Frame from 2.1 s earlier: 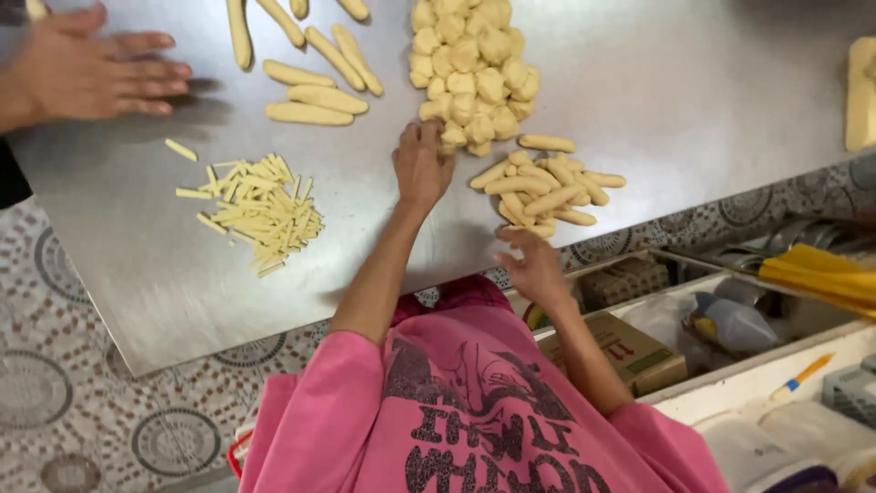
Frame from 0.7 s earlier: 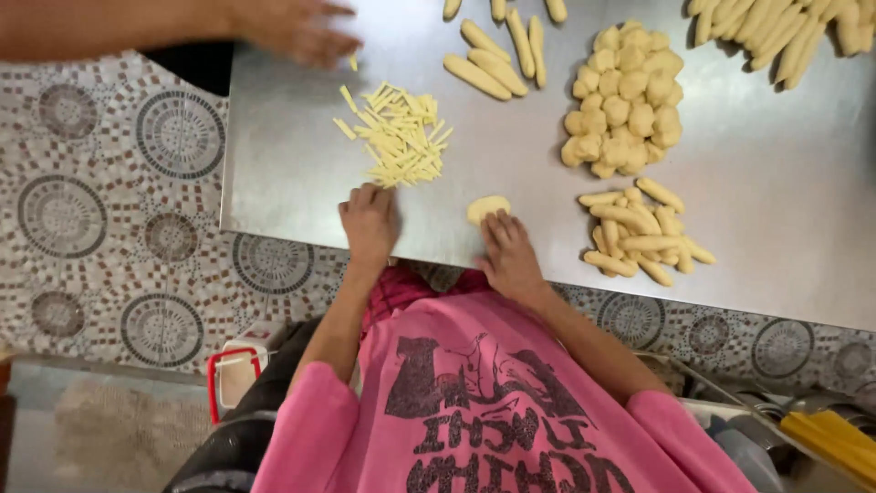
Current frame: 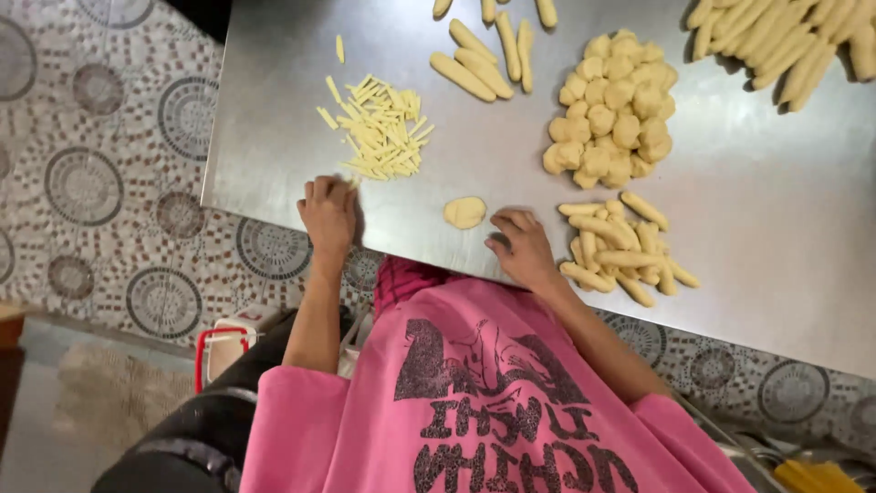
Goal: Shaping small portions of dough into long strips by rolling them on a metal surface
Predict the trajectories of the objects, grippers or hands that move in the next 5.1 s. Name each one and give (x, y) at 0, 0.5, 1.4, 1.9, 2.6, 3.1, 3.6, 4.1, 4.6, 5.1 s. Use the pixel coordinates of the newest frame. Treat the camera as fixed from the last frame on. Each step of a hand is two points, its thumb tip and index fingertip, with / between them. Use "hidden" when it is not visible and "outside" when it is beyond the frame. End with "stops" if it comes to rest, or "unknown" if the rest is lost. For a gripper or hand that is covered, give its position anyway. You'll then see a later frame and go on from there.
dough portion: (465, 212) (462, 215) (458, 214) (456, 217) (464, 201) (465, 217) (458, 52) outside outside outside
thin cheese strip: (353, 183) (441, 206) hidden hidden hidden hidden hidden hidden hidden hidden
left hand: (353, 194)/(345, 193) (434, 210)/(433, 206) (449, 224)/(445, 212) (389, 232)/(393, 206) (482, 195)/(470, 150) (448, 214)/(434, 196) (458, 19)/(469, 5) outside outside (473, 226)/(483, 186)
right hand: (486, 240)/(490, 221) (484, 227)/(485, 210) (461, 222)/(466, 211) (408, 217)/(436, 176) (457, 186)/(469, 141) (511, 223)/(529, 193) (569, 211)/(576, 205) (616, 229)/(618, 226) (609, 96)/(630, 60) (657, 186)/(674, 165)

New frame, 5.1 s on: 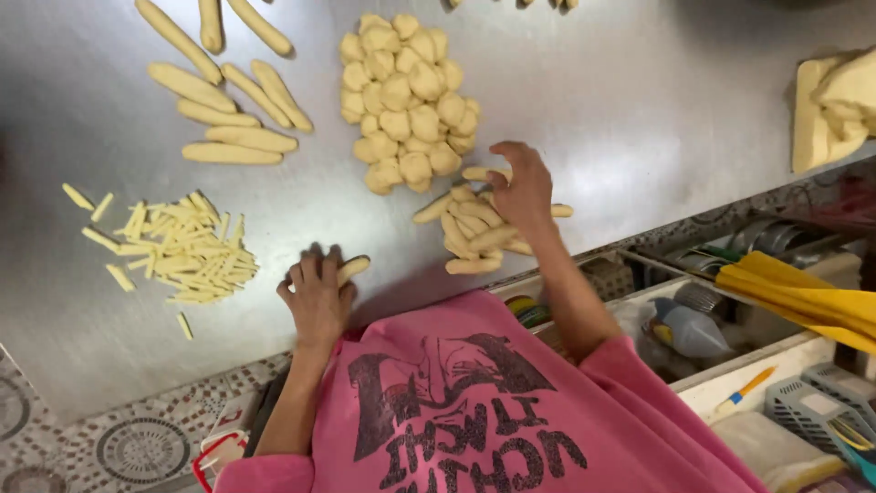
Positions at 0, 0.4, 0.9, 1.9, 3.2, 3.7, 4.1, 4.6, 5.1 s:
dough log: (345, 271) (405, 297) (331, 159) (275, 60) stops
dough log: hidden hidden hidden (433, 298) (347, 264) (347, 284) (153, 63) hidden hidden
dough log: hidden hidden hidden (598, 223) (635, 157) (575, 230) (278, 73) hidden hidden
dough log: hidden hidden hidden hidden hidden hidden hidden (501, 199) (647, 226)
left hand: (350, 292)/(335, 253) (418, 276)/(409, 266) (324, 122)/(320, 110) (437, 289)/(406, 277) (361, 198)/(316, 187) (351, 281)/(337, 273) (191, 89)/(170, 77) (475, 219)/(486, 196) (501, 236)/(505, 221)
right hand: (490, 173)/(492, 149) (510, 200)/(517, 176) (546, 183)/(555, 165) (598, 218)/(601, 206) (618, 126)/(648, 92) (568, 222)/(572, 193) (275, 103)/(269, 59) (503, 214)/(489, 190) (641, 224)/(655, 216)

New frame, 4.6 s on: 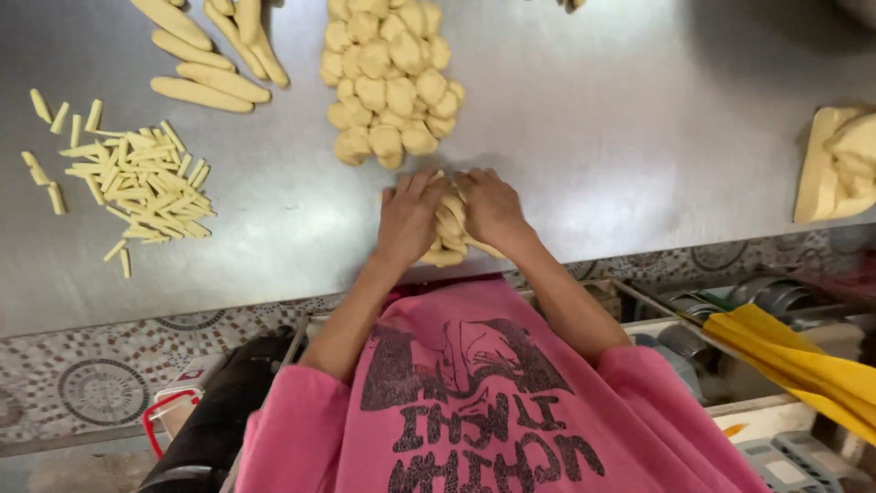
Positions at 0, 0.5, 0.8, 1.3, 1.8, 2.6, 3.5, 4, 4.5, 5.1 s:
dough log: (461, 192) (602, 243) (593, 202) (567, 189) (563, 200) outside hidden hidden hidden hidden
dough log: hidden (441, 200) (460, 209) (317, 261) (319, 264) outside hidden hidden hidden hidden
dough portion: hidden hidden hidden hidden hidden (391, 42) (251, 235) (269, 242) (236, 252) (196, 255)
left hand: (430, 209)/(445, 185) (462, 234)/(467, 218) (457, 213)/(459, 199) (341, 267)/(327, 238) (339, 276)/(333, 241) (155, 139)/(135, 102) (247, 279)/(248, 240) (151, 290)/(145, 271) (95, 276)/(87, 280) (73, 211)/(55, 204)
right hand: (465, 209)/(456, 183) (602, 242)/(618, 236) (550, 229)/(577, 197) (527, 218)/(558, 179) (545, 208)/(563, 173) (382, 62)/(392, 25) (267, 271)/(252, 236) (324, 208)/(323, 186) (236, 274)/(233, 261) (87, 138)/(81, 123)

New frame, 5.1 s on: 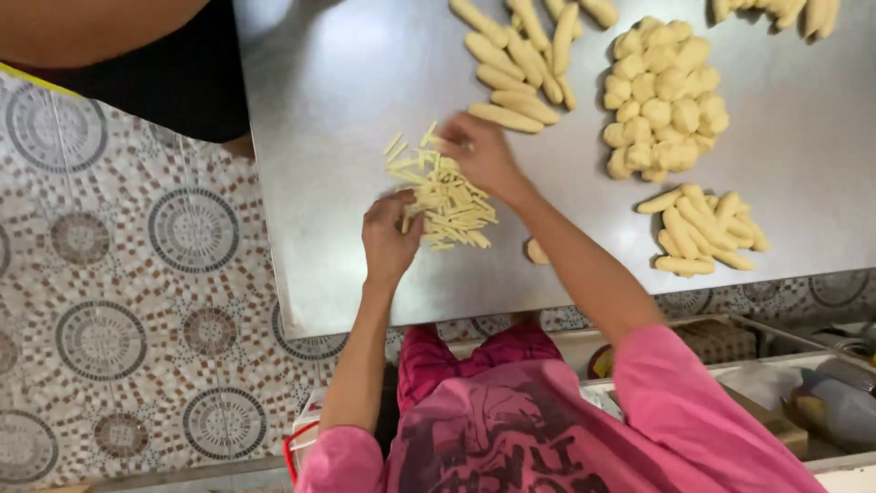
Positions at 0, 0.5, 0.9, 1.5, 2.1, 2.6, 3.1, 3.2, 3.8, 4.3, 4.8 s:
dough portion: (538, 251) (559, 245) (575, 255) (561, 278) (567, 178) (573, 215) (579, 237) (587, 260) outside outside hidden
thin cheese strip: (435, 138) (554, 229) hidden hidden hidden hidden hidden hidden hidden hidden hidden
dough portion: hidden hidden hidden hidden hidden hidden hidden hidden (650, 111) (683, 81) (563, 243)
left hand: (419, 213)/(415, 205) (494, 201)/(496, 177) (555, 254)/(550, 233) (551, 281)/(551, 265) (507, 290)/(510, 275) (595, 217)/(555, 179) (579, 253)/(561, 208) (602, 302)/(573, 260) (529, 19)/outside (649, 157)/(659, 127) (549, 262)/(560, 228)
right hand: (436, 149)/(441, 136) (547, 246)/(554, 241) (556, 259)/(568, 245) (551, 281)/(554, 264) (515, 151)/(555, 104) (556, 209)/(554, 169) (569, 264)/(580, 204) (578, 317)/(585, 263) (645, 129)/(657, 98) (679, 104)/(701, 92) (567, 260)/(566, 226)

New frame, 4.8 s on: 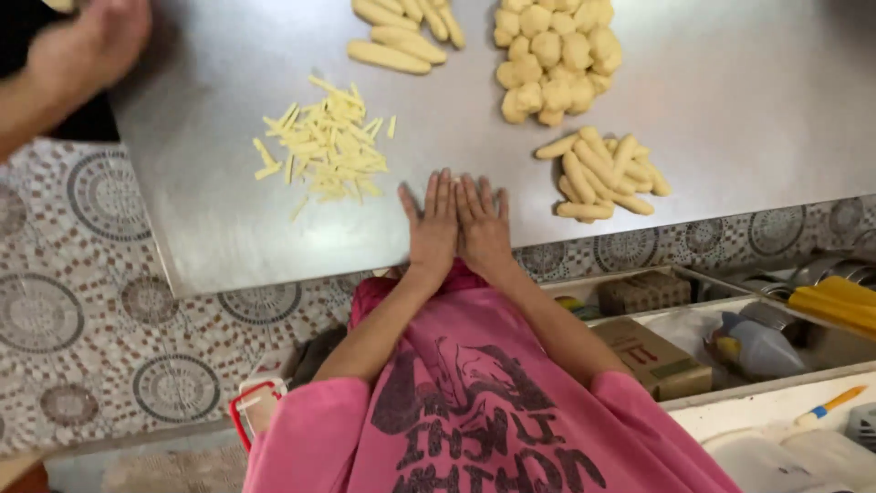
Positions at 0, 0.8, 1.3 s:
dough portion: (457, 200) (464, 184) (472, 186)
left hand: (446, 220)/(455, 184) (458, 182)/(456, 176) (461, 187)/(464, 175)
right hand: (462, 217)/(456, 182) (462, 178)/(462, 168) (471, 191)/(476, 183)

